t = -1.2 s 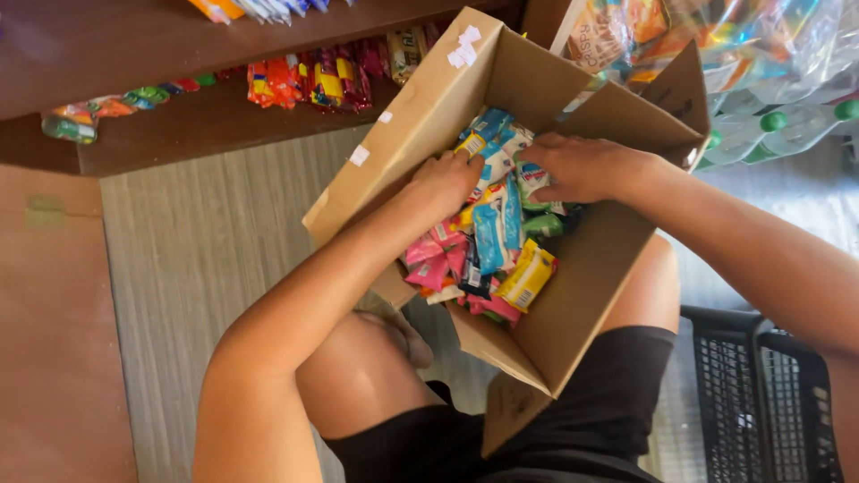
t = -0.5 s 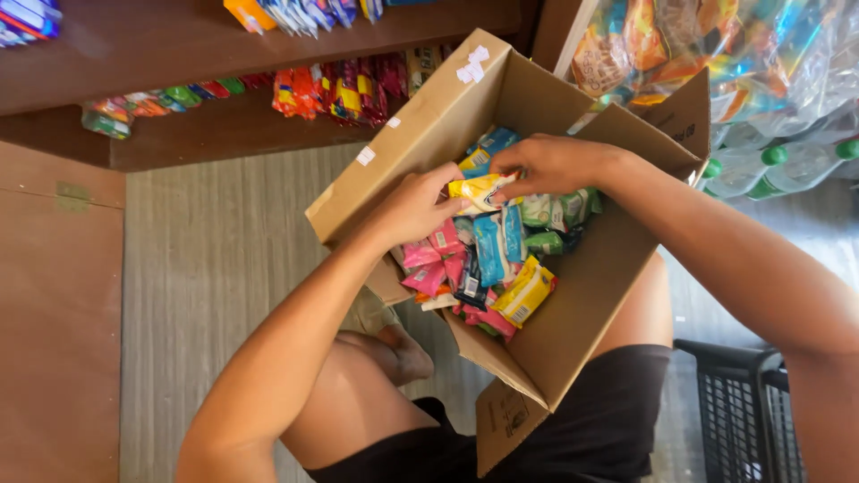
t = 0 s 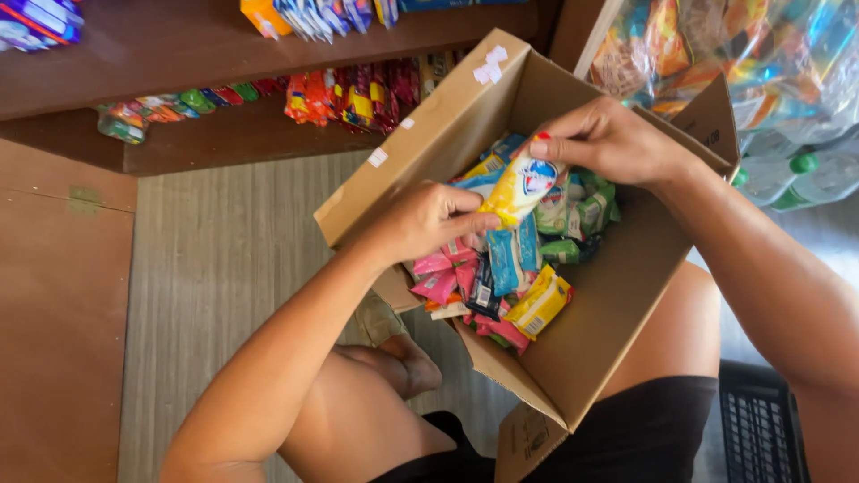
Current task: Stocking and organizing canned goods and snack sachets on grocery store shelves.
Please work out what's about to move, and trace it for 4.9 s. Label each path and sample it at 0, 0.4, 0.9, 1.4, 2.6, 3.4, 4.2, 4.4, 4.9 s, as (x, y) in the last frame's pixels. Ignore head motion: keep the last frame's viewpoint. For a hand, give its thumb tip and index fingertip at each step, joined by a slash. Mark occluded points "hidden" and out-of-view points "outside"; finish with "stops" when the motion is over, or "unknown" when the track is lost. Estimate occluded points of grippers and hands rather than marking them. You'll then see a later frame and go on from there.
yellow and white soap packet: (519, 188) (501, 184) (470, 214) (448, 253) stops
yellow soap packet with barcode: (540, 302) (540, 302) (540, 302) (532, 310) (431, 250) (432, 232) stops
green and white soap packet: (553, 209) (553, 209) (553, 209) (553, 209) (521, 233) (541, 217) (477, 228) stops
green and white soap packet: hidden hidden hidden hidden hidden (561, 195) (513, 187) (508, 182) (503, 167)
left hand: (493, 225)/(482, 232) (506, 212)/(488, 189) (461, 237)/(461, 193) (523, 315)/(551, 274) (451, 238)/(456, 208) (535, 267)/(552, 227) (471, 236)/(471, 223) (480, 229)/(474, 191) (491, 179)/(493, 162)
right hand: (535, 154)/(522, 159) (504, 163)/(509, 171) (538, 207)/(530, 165) (540, 210)/(544, 182) (533, 234)/(516, 203) (592, 213)/(590, 199) (544, 209)/(536, 205) (529, 203)/(511, 174) (526, 175)/(508, 145)

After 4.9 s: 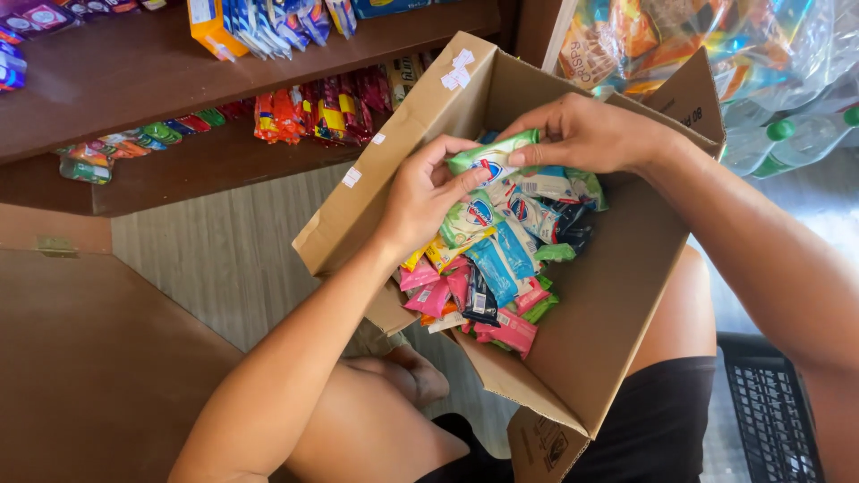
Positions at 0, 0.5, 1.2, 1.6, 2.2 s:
green and white soap packet: (493, 160) (503, 179) (503, 173) (507, 182) (514, 171)
left hand: (483, 173)/(482, 156) (489, 168)/(481, 163) (494, 176)/(467, 172) (504, 178)/(484, 179) (483, 213)/(461, 191)
right hand: (517, 164)/(495, 137) (508, 196)/(517, 179) (507, 188)/(509, 171) (507, 209)/(520, 192) (514, 187)/(518, 176)

